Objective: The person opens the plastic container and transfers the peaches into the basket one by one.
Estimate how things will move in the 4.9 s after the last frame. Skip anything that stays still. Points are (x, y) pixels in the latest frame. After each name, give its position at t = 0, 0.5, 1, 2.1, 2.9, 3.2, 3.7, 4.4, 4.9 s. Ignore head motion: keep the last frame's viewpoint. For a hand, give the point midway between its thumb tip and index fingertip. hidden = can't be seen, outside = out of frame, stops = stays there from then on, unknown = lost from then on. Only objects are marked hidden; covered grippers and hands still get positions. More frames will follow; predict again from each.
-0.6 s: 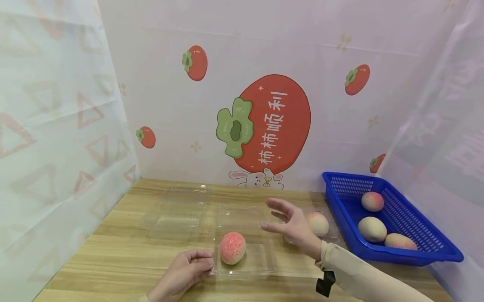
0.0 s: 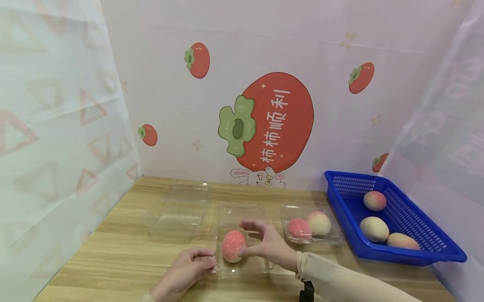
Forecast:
pink peach: (234, 246) (233, 247) (233, 249) (236, 249) (242, 237) (247, 236) (253, 233) (258, 235) (259, 234)
right hand: (240, 239) (233, 244) (232, 248) (234, 248) (242, 236) (247, 234) (254, 231) (259, 233) (260, 233)

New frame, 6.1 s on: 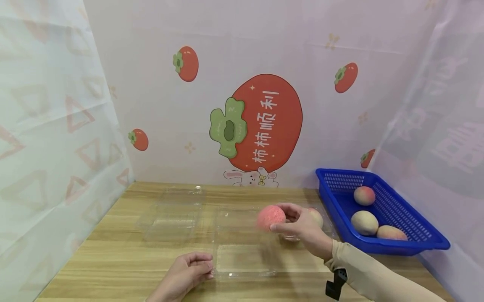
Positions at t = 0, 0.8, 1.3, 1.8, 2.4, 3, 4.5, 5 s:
pink peach: (271, 220) (326, 195) (360, 195) (370, 207) (363, 220) (359, 222) (351, 219) (351, 219)
right hand: (274, 217) (331, 192) (370, 192) (380, 203) (367, 216) (360, 217) (357, 207) (307, 232)

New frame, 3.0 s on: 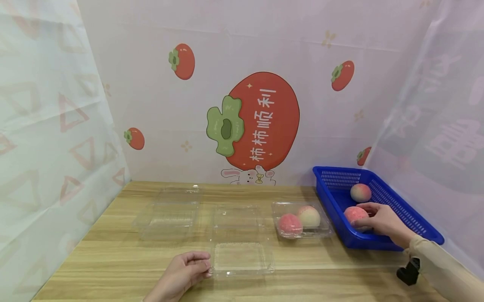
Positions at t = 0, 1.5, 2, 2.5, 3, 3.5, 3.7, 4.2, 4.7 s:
open clear plastic clamshell container: (240, 242) (240, 242) (240, 242) (240, 242) (240, 242) (239, 242) (239, 242) (239, 236) (239, 219)
left hand: (209, 263) (210, 262) (209, 263) (209, 263) (209, 263) (209, 263) (209, 262) (210, 257) (210, 234)
right hand: (357, 214) (354, 205) (305, 230) (281, 242) (276, 251) (273, 256) (272, 255) (273, 249) (271, 229)

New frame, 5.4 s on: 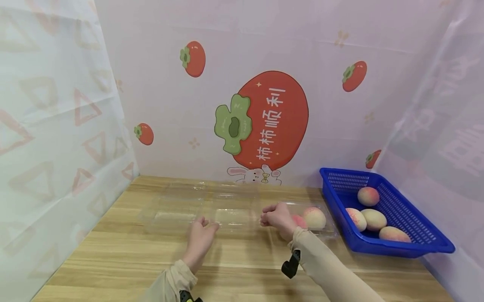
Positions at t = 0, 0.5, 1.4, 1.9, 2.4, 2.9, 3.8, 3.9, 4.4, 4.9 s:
left hand: (210, 222) (226, 242) (285, 243) (292, 235) (289, 233) (289, 234) (290, 235) (289, 235) (290, 238) (289, 240)
right hand: (262, 217) (283, 222) (330, 243) (333, 238) (334, 238) (333, 238) (333, 240) (333, 240) (334, 242) (333, 245)

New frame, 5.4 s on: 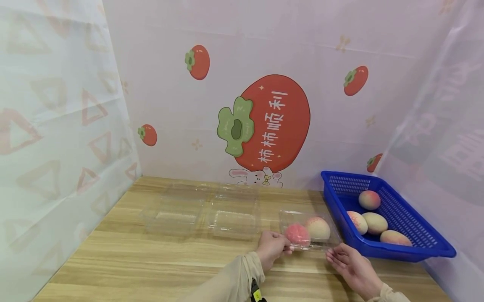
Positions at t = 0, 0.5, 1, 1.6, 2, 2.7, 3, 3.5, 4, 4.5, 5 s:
clear plastic container with two peaches: (309, 232) (308, 232) (308, 232) (308, 234) (304, 239) (289, 257) (277, 261) (266, 253) (261, 251) stops
left hand: (291, 245) (290, 246) (289, 246) (289, 247) (282, 254) (259, 278) (246, 284) (238, 274) (233, 270) (233, 258) (239, 257)
right hand: (336, 250) (336, 250) (336, 250) (338, 252) (338, 258) (325, 285) (314, 289) (300, 279) (299, 274) (293, 250) (277, 263)

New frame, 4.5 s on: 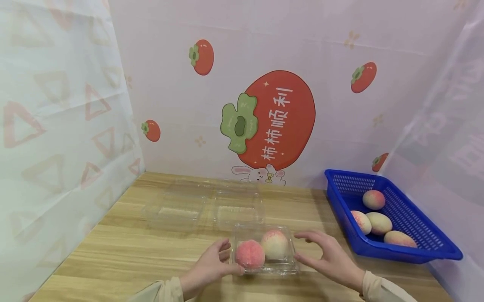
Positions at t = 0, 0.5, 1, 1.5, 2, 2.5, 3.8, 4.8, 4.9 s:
right hand: (296, 249) (279, 262) (271, 265) (269, 263) (268, 263) (268, 263) (266, 262) (267, 258) (267, 258)

